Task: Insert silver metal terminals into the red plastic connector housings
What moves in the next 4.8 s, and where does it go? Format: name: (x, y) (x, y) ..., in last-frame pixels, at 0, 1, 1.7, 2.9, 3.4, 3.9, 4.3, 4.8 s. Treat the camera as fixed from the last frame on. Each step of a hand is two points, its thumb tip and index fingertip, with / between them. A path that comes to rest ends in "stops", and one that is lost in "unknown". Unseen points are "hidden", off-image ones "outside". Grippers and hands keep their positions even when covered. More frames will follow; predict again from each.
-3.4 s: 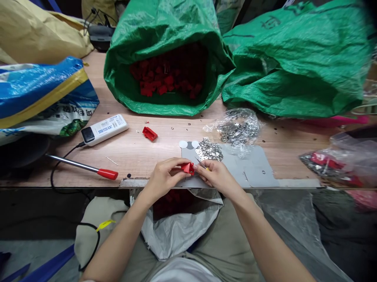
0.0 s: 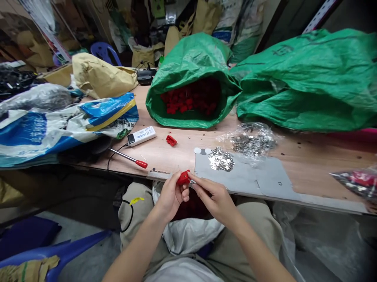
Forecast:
red plastic connector housing: (184, 179) (176, 194) hidden hidden hidden hidden hidden hidden
red plastic connector housing: (171, 141) (171, 141) (194, 171) (197, 170) (196, 170) (196, 172) (197, 172) (205, 191)
small yellow-handled screwdriver: (197, 186) (182, 136) (229, 166) (214, 166) (211, 169) (207, 167) (208, 166) (216, 185)
left hand: (182, 170)/(185, 178) (176, 192)/(174, 194) (200, 173)/(197, 162) (200, 171)/(196, 165) (198, 171)/(195, 165) (197, 173)/(194, 165) (198, 174)/(195, 167) (208, 194)/(205, 183)
right hand: (196, 186)/(186, 172) (173, 139)/(176, 135) (222, 164)/(223, 169) (203, 162)/(205, 165) (202, 164)/(203, 167) (199, 166)/(202, 167) (200, 166)/(205, 174) (208, 186)/(212, 194)

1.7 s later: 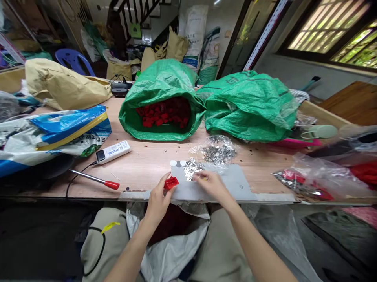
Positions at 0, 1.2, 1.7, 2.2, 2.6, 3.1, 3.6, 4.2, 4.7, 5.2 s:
red plastic connector housing: (171, 183) (173, 182) (172, 183) (173, 184) (173, 185) (181, 204) (178, 190) stops
small yellow-handled screwdriver: (200, 175) (187, 177) (185, 181) (181, 180) (181, 178) (189, 196) (194, 176) (189, 182) stops
left hand: (175, 186)/(172, 175) (174, 184)/(171, 178) (173, 185)/(170, 179) (172, 186)/(169, 179) (172, 188)/(170, 180) (182, 207)/(178, 197) (179, 191)/(178, 183) stops
right hand: (194, 175)/(195, 179) (176, 174)/(179, 176) (176, 177)/(178, 179) (172, 179)/(176, 179) (174, 179)/(180, 186) (182, 199)/(186, 207) (190, 176)/(188, 175) (182, 183)/(190, 190) (180, 184)/(190, 190) (181, 184)/(185, 190)

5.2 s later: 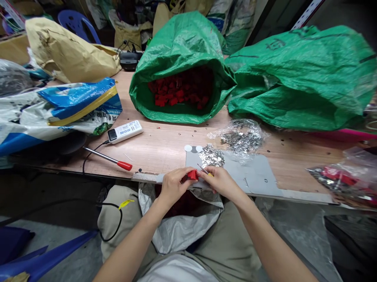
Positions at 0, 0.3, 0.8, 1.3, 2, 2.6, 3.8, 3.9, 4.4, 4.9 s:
small yellow-handled screwdriver: (206, 172) (207, 172) (205, 174) (211, 176) (211, 179) (212, 180) (212, 180) (211, 181) (210, 179) (218, 178)
left hand: (195, 180)/(196, 171) (195, 180)/(196, 171) (195, 180)/(195, 171) (196, 179)/(198, 171) (197, 179)/(197, 171) (196, 180)/(197, 172) (197, 180)/(197, 172) (197, 179)/(197, 172) (197, 180)/(197, 171) (189, 169)/(186, 168)
right hand: (198, 172)/(201, 179) (199, 172)/(201, 179) (200, 173)/(202, 178) (208, 177)/(204, 178) (207, 179)/(205, 181) (209, 180)/(207, 183) (207, 180)/(207, 183) (207, 180)/(208, 183) (205, 179)/(205, 181) (213, 181)/(206, 164)

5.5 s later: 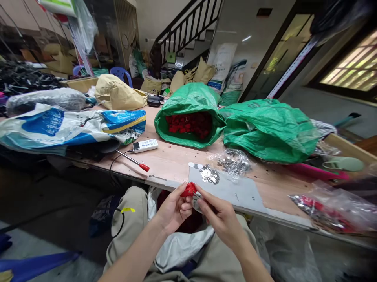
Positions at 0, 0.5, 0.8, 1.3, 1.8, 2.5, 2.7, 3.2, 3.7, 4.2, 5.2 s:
red plastic connector housing: (189, 190) (192, 200) (199, 213) (185, 223) hidden hidden hidden hidden hidden hidden hidden
red plastic connector housing: hidden hidden hidden hidden hidden hidden (195, 141) (189, 163) (186, 165) (188, 164) (190, 166)
small yellow-handled screwdriver: (206, 202) (217, 217) (225, 229) hidden hidden (204, 128) (206, 136) (209, 166) (223, 165) (226, 167) (204, 170)
left hand: (187, 182)/(190, 190) (188, 195)/(191, 208) (195, 205)/(199, 215) (193, 235)/(186, 221) (204, 163)/(203, 165) (191, 160)/(192, 160) (191, 158)/(188, 153) (193, 166)/(191, 161) (190, 167)/(186, 162) (192, 166)/(188, 161) (195, 170)/(194, 164)
right hand: (201, 201)/(193, 185) (204, 210)/(198, 200) (208, 218)/(204, 209) unknown

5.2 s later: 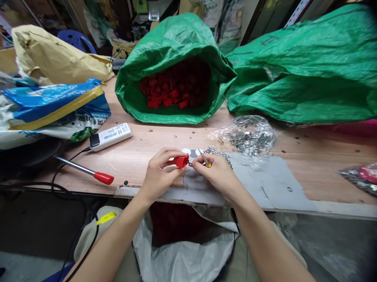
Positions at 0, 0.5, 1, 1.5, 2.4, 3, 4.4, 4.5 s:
red plastic connector housing: (181, 161) (184, 165) (182, 162) (183, 165) (183, 169) (188, 176) (184, 173) (184, 173)
small yellow-handled screwdriver: (206, 161) (205, 163) (205, 162) (205, 163) (227, 159) (218, 172) (210, 169) (209, 169)
left hand: (190, 168)/(188, 156) (193, 172)/(192, 160) (189, 169)/(185, 156) (190, 172)/(184, 158) (189, 179)/(182, 166) (196, 185)/(191, 174) (192, 181)/(186, 171) (191, 180)/(186, 170)
right hand: (192, 162)/(196, 168) (193, 165)/(195, 169) (188, 160)/(191, 166) (189, 160)/(196, 169) (205, 160)/(204, 162) (210, 174)/(211, 176) (204, 170)/(201, 172) (202, 170)/(201, 172)

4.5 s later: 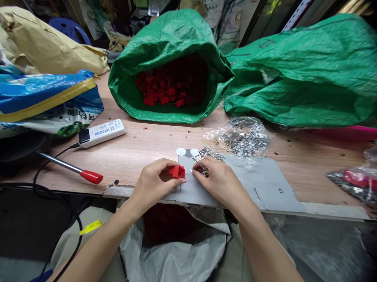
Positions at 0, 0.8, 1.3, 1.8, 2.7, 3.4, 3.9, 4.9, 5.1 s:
red plastic connector housing: (177, 172) (177, 170) (179, 175) (184, 182) stops
small yellow-handled screwdriver: (203, 169) (204, 166) (202, 168) (214, 176) (210, 188) (209, 188) (209, 188) (208, 191) (206, 192)
left hand: (184, 180)/(180, 169) (184, 179)/(181, 166) (186, 185)/(185, 171) (192, 193)/(188, 180) stops
right hand: (197, 170)/(195, 172) (189, 171)/(190, 172) (186, 175)/(191, 169) (199, 178)/(201, 173) (202, 187)/(197, 190) (200, 187)/(191, 186) (202, 188)/(190, 186) (199, 187)/(195, 191) (198, 187)/(195, 193)

